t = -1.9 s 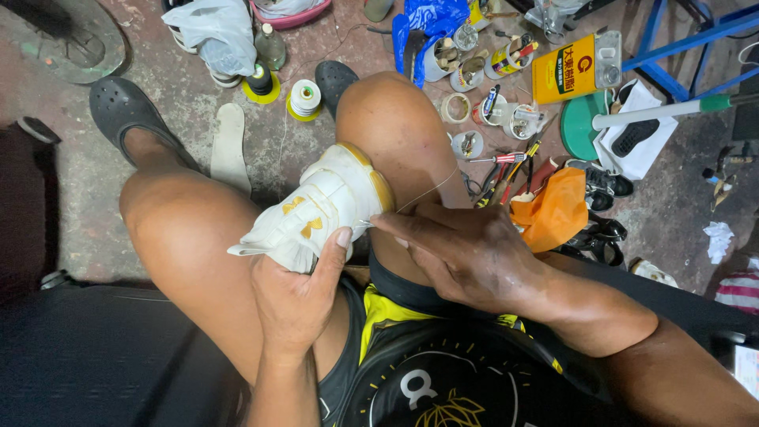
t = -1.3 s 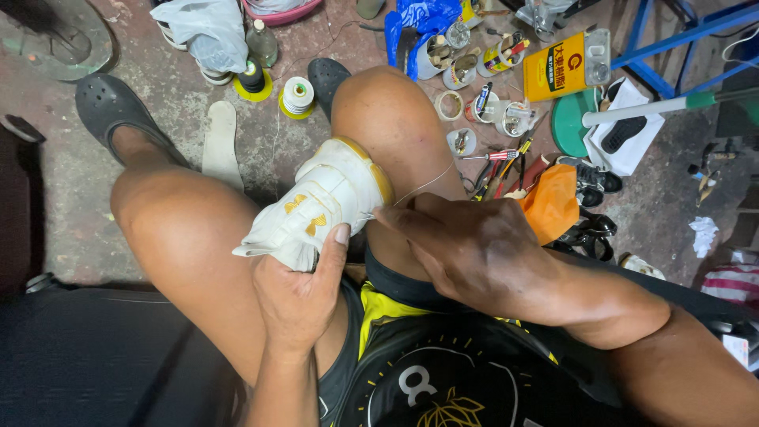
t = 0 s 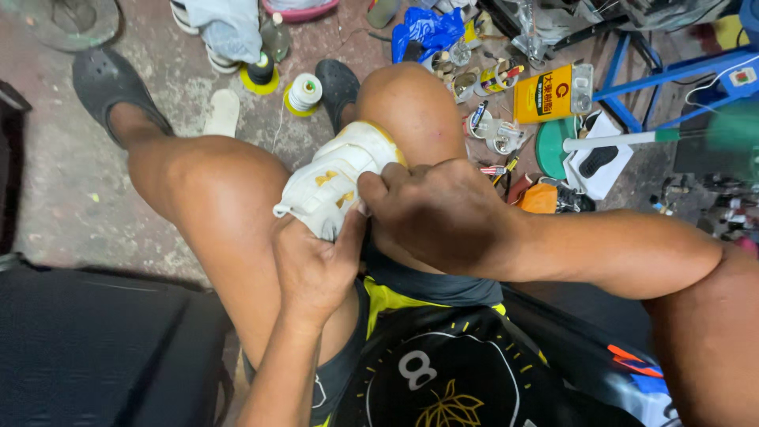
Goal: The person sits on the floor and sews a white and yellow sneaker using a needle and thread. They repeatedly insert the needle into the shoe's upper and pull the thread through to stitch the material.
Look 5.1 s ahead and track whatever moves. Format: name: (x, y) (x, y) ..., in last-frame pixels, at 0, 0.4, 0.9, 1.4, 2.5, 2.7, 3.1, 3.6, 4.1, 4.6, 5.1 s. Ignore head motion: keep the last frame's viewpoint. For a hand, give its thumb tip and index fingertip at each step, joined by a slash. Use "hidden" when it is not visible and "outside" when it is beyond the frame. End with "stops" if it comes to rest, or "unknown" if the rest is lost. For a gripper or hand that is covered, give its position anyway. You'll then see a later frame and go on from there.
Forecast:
white and yellow sneaker: (338, 180) (374, 177) (391, 184) (392, 179) (356, 184) (359, 183) (354, 184) (359, 188) (362, 177) (359, 175) (366, 173)
stitching awl needle with brass handle: (420, 184) (442, 179) (470, 173) (480, 169) hidden hidden hidden (421, 186) (406, 205) (446, 197) (449, 203)
length of white thread: hidden (282, 248) (311, 279) (344, 314) hidden hidden hidden hidden (432, 171) (421, 180) (414, 190)
left hand: (360, 201)/(361, 183) (266, 301)/(273, 291) (342, 287)/(318, 224) (325, 345)/(321, 338) (340, 222)/(348, 207) (346, 232)/(356, 215) (345, 226)/(355, 209) (339, 234)/(349, 220) (377, 226)/(366, 197) (379, 208)/(360, 162) (386, 232)/(372, 208)
right hand: (379, 222)/(383, 190) (446, 175)/(460, 164) (463, 175)/(477, 165) (463, 177)/(474, 165) (441, 221)/(422, 198) (444, 212)/(430, 195) (426, 196)/(425, 187) (414, 205)/(456, 180) (429, 221)/(423, 210) (474, 221)/(458, 204) (476, 215)/(454, 196)

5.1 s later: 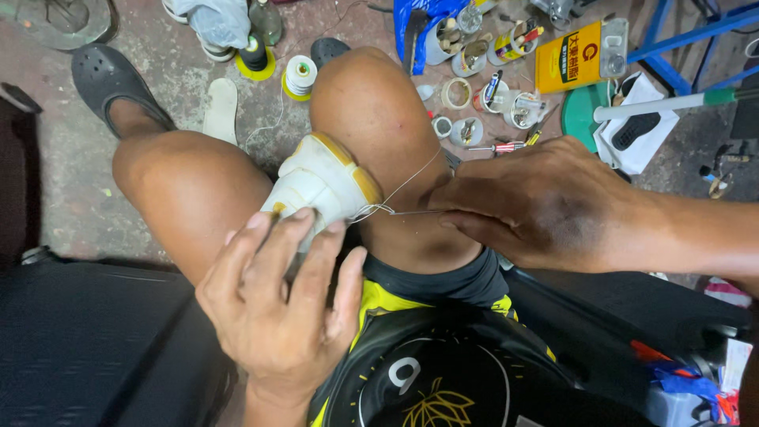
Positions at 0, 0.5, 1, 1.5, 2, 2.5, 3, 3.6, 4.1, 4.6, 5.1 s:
white and yellow sneaker: (320, 192) (337, 177) (344, 170) (349, 166) (339, 184) (339, 184) (339, 184) (339, 184) (321, 201) (326, 199) (356, 208)
stitching awl needle with brass handle: (427, 211) (425, 207) (434, 200) (386, 207) (435, 205) (381, 205) (402, 213) (428, 223) (399, 214) (405, 210) (434, 213)
length of white thread: (391, 196) (397, 190) (406, 185) (404, 185) (390, 219) (376, 230) (379, 236) (392, 251) (374, 221) (385, 219) (413, 220)
left hand: (358, 244)/(337, 224) (349, 218)/(340, 210) (364, 211)/(354, 208) (335, 218)/(331, 217) (331, 262)/(311, 205) (391, 245)/(308, 182) (399, 255)/(307, 183) (290, 292)/(255, 272) (293, 263)/(273, 251) (322, 248)/(313, 256) (333, 272)/(326, 293)
right hand: (456, 224)/(432, 204) (453, 222)/(451, 199) (456, 215)/(451, 192) (423, 237)/(433, 230) (414, 233)/(417, 217) (385, 206)/(388, 193) unknown

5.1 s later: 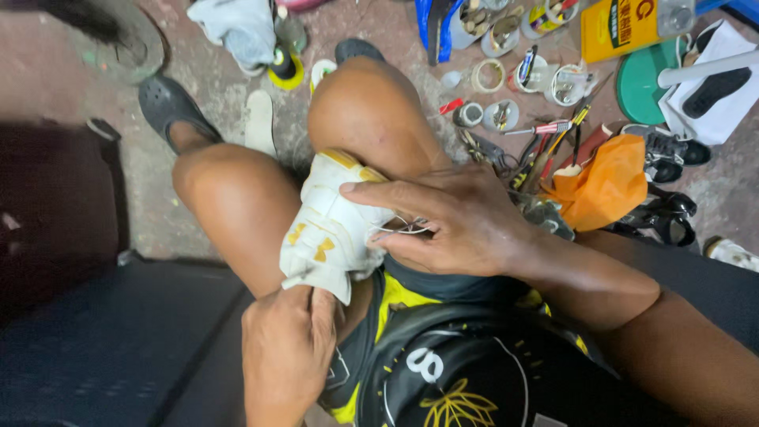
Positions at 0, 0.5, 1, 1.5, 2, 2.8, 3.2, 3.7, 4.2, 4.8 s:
white and yellow sneaker: (334, 223) (334, 224) (334, 223) (327, 216) (321, 218) (308, 231) (301, 231) (300, 230) (309, 223) (314, 226)
stitching awl needle with brass handle: (415, 223) (432, 201) (439, 199) (409, 191) (407, 202) (404, 216) (415, 213) (372, 228) (345, 254) (376, 186)
length of white thread: (401, 229) (413, 214) (413, 212) (280, 298) (266, 284) (376, 221) (370, 227) (345, 210) (326, 254) (252, 273)
left hand: (330, 279)/(327, 298) (252, 334)/(265, 337) (329, 285)/(333, 285) (199, 331)/(212, 358) (314, 276)/(308, 273) (273, 305)/(279, 334) (270, 296)/(271, 278) (280, 287)/(276, 272) (299, 271)/(292, 277) (306, 277)/(291, 316)
right hand: (380, 245)/(357, 192) (385, 235)/(369, 176) (389, 229)/(377, 171) (375, 230)/(359, 175) (366, 230)/(349, 169) (385, 239)/(392, 201) (387, 230)/(406, 234) (338, 243)/(359, 247) (307, 256)/(323, 252) (317, 229)/(338, 232)

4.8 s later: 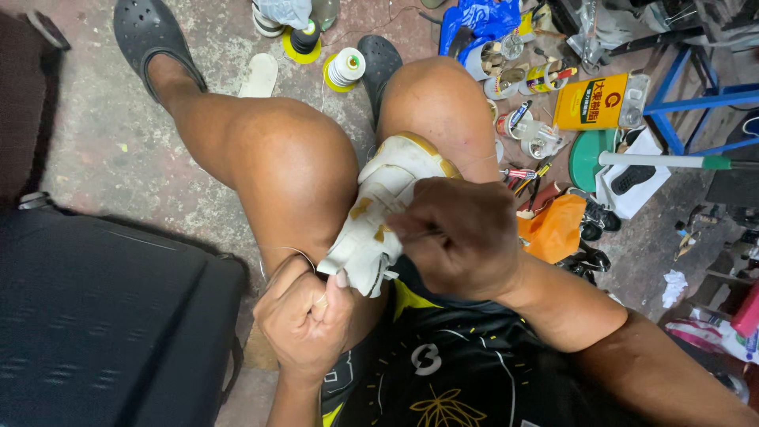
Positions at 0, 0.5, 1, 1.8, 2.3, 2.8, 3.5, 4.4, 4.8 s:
white and yellow sneaker: (377, 213) (374, 210) (374, 210) (395, 182) (386, 177) (376, 176) (381, 172) (383, 175) (374, 176)
stitching awl needle with brass handle: (497, 187) (538, 135) (578, 103) (507, 165) (457, 208) (445, 196) (443, 190) (439, 190) (437, 190)
length of white thread: (291, 251) (453, 182) (455, 174) (457, 198) (285, 257) stops
left hand: (340, 267)/(317, 308) (260, 304)/(267, 280) (310, 310)/(294, 290) (398, 208)/(390, 186) (391, 199)/(385, 182) (388, 201)/(381, 183) (395, 199)/(386, 180) (400, 205)/(400, 186) (399, 202)/(387, 180)
right hand: (392, 218)/(420, 225) (515, 155)/(497, 176) (573, 119)/(546, 136) (510, 182)/(503, 183) (481, 227)/(476, 200) (470, 220)/(459, 189) (470, 219)/(456, 187) (457, 214)/(454, 199) (468, 212)/(468, 203)

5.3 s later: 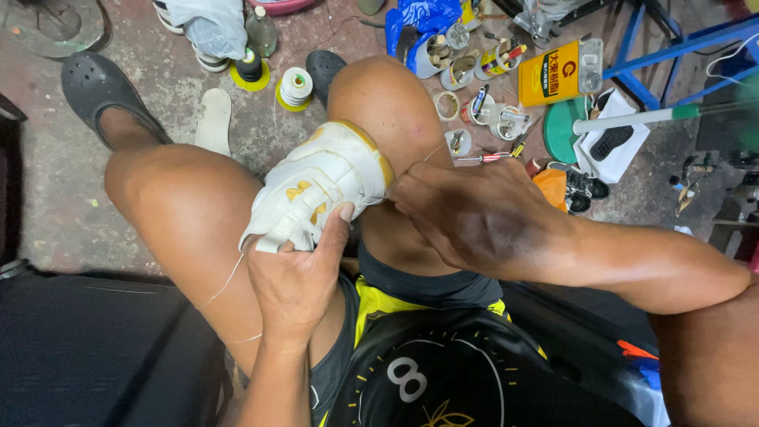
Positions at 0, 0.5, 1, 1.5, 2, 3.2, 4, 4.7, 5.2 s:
white and yellow sneaker: (320, 187) (314, 189) (321, 189) (328, 181) (325, 189) (318, 188) (314, 195) (341, 170) (343, 179)
stitching awl needle with brass handle: (384, 198) (364, 197) (390, 184) (417, 170) (388, 184) hidden (385, 194) (429, 223) (442, 214)
length of white thread: (228, 280) (228, 280) (255, 282) (279, 285) (201, 332) hidden (376, 200) (409, 164) (393, 205)
left hand: (342, 208)/(333, 190) (340, 210)/(339, 195) (282, 267)/(258, 245) (265, 309)/(250, 320) (286, 255)/(286, 242) (314, 234)/(316, 227) (287, 262)/(286, 242) (375, 185)/(322, 141) (336, 191)/(315, 158)
right hand: (416, 216)/(396, 199) (397, 227)/(393, 207) (391, 193)/(406, 179) (402, 183)/(426, 168) (387, 202)/(411, 185) (394, 225)/(395, 195) (395, 206)/(417, 189) (404, 204)/(398, 244) (474, 229)/(466, 207)

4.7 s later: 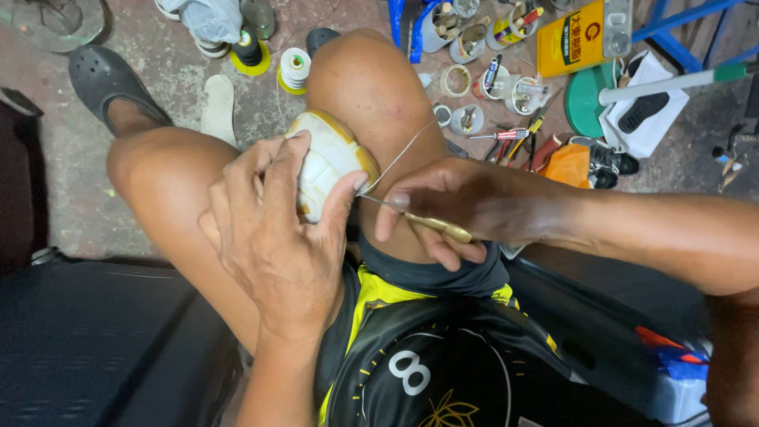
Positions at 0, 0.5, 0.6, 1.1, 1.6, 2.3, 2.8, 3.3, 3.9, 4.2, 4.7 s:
white and yellow sneaker: (323, 168) (323, 179) (318, 170) (313, 175) (320, 172) (320, 172) (320, 172) (320, 172) (333, 179) (317, 186) (316, 187)
stitching awl needle with brass handle: (421, 218) (433, 208) (433, 203) (369, 250) (448, 194) (556, 45) (459, 155) (442, 204) (418, 186) (374, 193) (393, 186)
length of white thread: (397, 158) (380, 201) (384, 188) (391, 172) (389, 213) (375, 222) (364, 218) (392, 206) (396, 195) (363, 200) (374, 192)
left hand: (360, 181)/(301, 140) (319, 190)/(293, 158) (329, 223)/(318, 198) (332, 215)/(329, 214) (355, 238)/(342, 179) (401, 230)/(313, 161) (398, 231)/(293, 156) (211, 294)/(199, 288) (300, 262)/(299, 255) (290, 250)/(293, 257) (244, 290)/(267, 303)
right hand: (393, 200)/(391, 239) (466, 223)/(458, 201) (455, 224)/(447, 196) (409, 246)/(400, 228) (414, 224)/(426, 209) (523, 51)/(542, 51) (493, 165)/(469, 129) (433, 227)/(398, 175) (372, 232)/(364, 129) (346, 220)/(331, 148) (361, 216)/(351, 143)

